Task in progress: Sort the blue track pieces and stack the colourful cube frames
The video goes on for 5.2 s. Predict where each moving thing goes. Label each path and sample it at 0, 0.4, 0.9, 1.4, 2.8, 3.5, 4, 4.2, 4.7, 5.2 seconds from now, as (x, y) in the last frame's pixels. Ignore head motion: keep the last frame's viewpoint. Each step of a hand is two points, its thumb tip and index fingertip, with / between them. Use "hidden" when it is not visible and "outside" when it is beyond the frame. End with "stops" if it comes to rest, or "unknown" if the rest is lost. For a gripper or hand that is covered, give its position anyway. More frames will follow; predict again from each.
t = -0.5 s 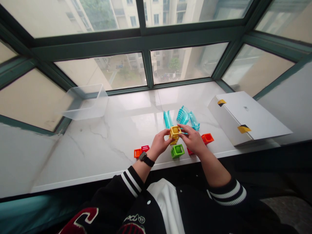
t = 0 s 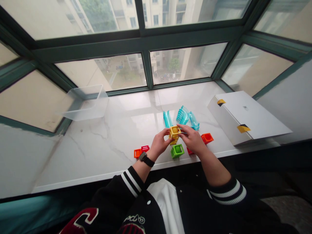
orange cube frame: (137, 153) (137, 153) (138, 153) (138, 153) (135, 156) (149, 153) (152, 152) (160, 151) (209, 138) (216, 136)
green cube frame: hidden hidden (146, 159) (146, 159) (152, 156) stops
left hand: (174, 140)/(173, 130) (174, 138)/(173, 128) (146, 139)/(148, 136) (141, 150)/(142, 147) (137, 157)/(135, 151) (145, 152)/(149, 146) (152, 157)/(149, 148) (155, 157)/(155, 148) (155, 146)/(152, 140) (154, 146)/(153, 142)
right hand: (179, 133)/(176, 124) (182, 133)/(181, 123) (183, 138)/(177, 131) (150, 165)/(146, 159) (152, 162)/(151, 156) (148, 160)/(147, 145) (152, 159)/(153, 141) (158, 157)/(160, 139) (204, 143)/(212, 129) (211, 141)/(216, 130)

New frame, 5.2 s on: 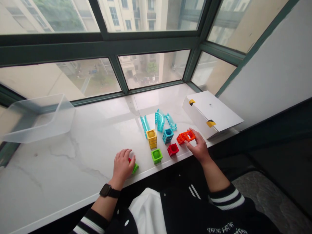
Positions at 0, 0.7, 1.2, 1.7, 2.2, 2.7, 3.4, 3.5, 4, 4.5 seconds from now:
red cube frame: (131, 160) hidden hidden hidden hidden hidden hidden (128, 165) stops
green cube frame: (135, 168) (135, 168) (135, 168) (135, 168) (135, 168) (135, 168) (132, 169) (133, 168) (136, 165) (133, 159)
left hand: (133, 156)/(132, 151) (133, 156)/(133, 152) (133, 156)/(134, 152) (132, 156)/(134, 153) (132, 156)/(134, 153) (132, 157)/(133, 159) (126, 158)/(128, 162) (125, 158)/(126, 163) stops
right hand: (186, 141)/(189, 129) (183, 139)/(187, 128) (183, 140)/(187, 128) (182, 140)/(187, 128) (182, 140)/(186, 128) (188, 139)/(196, 127) (130, 178)/(121, 171) (131, 180)/(124, 168) (135, 173)/(131, 162) (129, 170)/(124, 156)

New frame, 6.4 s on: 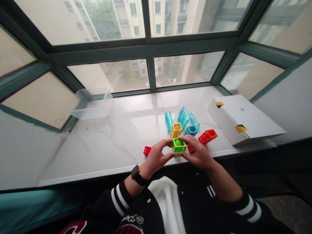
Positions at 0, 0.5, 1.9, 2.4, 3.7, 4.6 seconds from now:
green cube frame: (179, 146) (185, 143) (182, 145) stops
left hand: (177, 154)/(174, 141) (177, 152)/(174, 140) (179, 153)/(178, 144) (179, 152)/(179, 143) (150, 151)/(149, 141) (147, 154)/(145, 151)
right hand: (180, 152)/(178, 138) (187, 149)/(186, 136) (184, 148)/(181, 138) (183, 149)/(180, 138) (184, 148)/(180, 137) (172, 153)/(168, 146)

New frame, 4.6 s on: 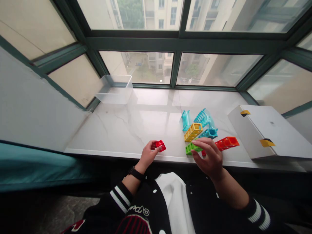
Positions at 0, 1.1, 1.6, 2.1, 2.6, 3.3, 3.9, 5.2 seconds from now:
red cube frame: (160, 146) (171, 146) (189, 147) (195, 151) (231, 145) (223, 148) (218, 148) (214, 147)
left hand: (161, 146)/(158, 143) (171, 148)/(169, 142) (189, 155)/(186, 140) (191, 152)/(192, 147) (185, 146)/(187, 149) (201, 163)/(205, 163) (215, 165)/(209, 148) (214, 163)/(208, 147)
right hand: (193, 150)/(192, 141) (171, 150)/(168, 137) (188, 153)/(194, 137) (194, 154)/(195, 141) (221, 151)/(236, 136) (217, 151)/(226, 141) (212, 150)/(220, 141) (209, 149)/(217, 140)

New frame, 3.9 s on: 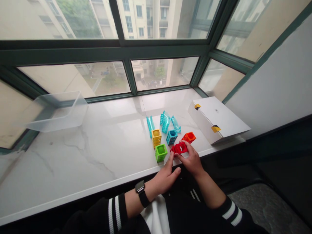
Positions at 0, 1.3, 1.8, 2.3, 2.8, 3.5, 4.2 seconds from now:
left hand: (180, 169)/(174, 151) (179, 167)/(174, 150) (148, 176)/(149, 186) (127, 160)/(128, 158) (129, 161)/(131, 166) (132, 162)/(129, 172) (130, 162)/(133, 160)
right hand: (176, 153)/(181, 141) (175, 151)/(180, 140) (175, 152)/(181, 139) (169, 157)/(165, 150) (136, 170)/(127, 166) (139, 170)/(134, 170) (141, 169)/(131, 165)

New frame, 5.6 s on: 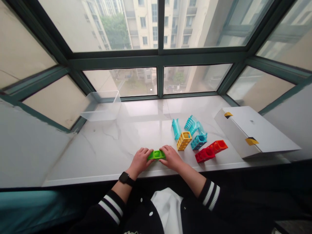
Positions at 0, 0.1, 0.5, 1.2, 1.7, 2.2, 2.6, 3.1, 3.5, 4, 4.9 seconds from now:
green cube frame: (164, 154) (164, 154) (165, 152) (164, 150) (165, 150) (155, 158) stops
green cube frame: (159, 155) (159, 154) (160, 151) (159, 148) (159, 140) stops
green cube frame: (154, 155) (153, 155) (149, 148) (149, 138) stops
green cube frame: (149, 156) (149, 156) hidden hidden (133, 149) stops
yellow cube frame: (187, 136) (187, 136) (187, 136) (187, 136) (187, 136) (187, 136) (185, 135) (184, 139) (171, 147) (172, 149) (171, 151)
yellow cube frame: (184, 140) (184, 140) (184, 140) (184, 140) (184, 140) (184, 140) (183, 140) (179, 141) (163, 146) (165, 148) (165, 149)
yellow cube frame: (181, 144) (181, 144) (181, 144) (181, 144) (181, 144) (181, 144) (181, 144) (173, 143) (156, 145) (147, 150) (147, 150)
yellow cube frame: (179, 148) (179, 148) (179, 148) (179, 148) (179, 148) (179, 148) (179, 147) (169, 146) hidden hidden (131, 162)
left hand: (154, 159)/(155, 151) (155, 160)/(156, 152) (150, 152)/(148, 143) (144, 146)/(141, 138) (155, 152)/(159, 143) (145, 147)/(147, 135) (160, 158)/(162, 152) (174, 149)/(172, 137) (157, 147)/(159, 138) (147, 151)/(146, 144) (160, 155)/(161, 144)
right hand: (160, 159)/(159, 151) (160, 158)/(158, 151) (162, 155)/(160, 148) (161, 151)/(161, 146) (162, 149)/(162, 139) (152, 165)/(149, 152) (181, 138)/(180, 129) (183, 143)/(180, 134) (174, 152)/(167, 142) (173, 153)/(169, 144) (169, 154)/(168, 146)

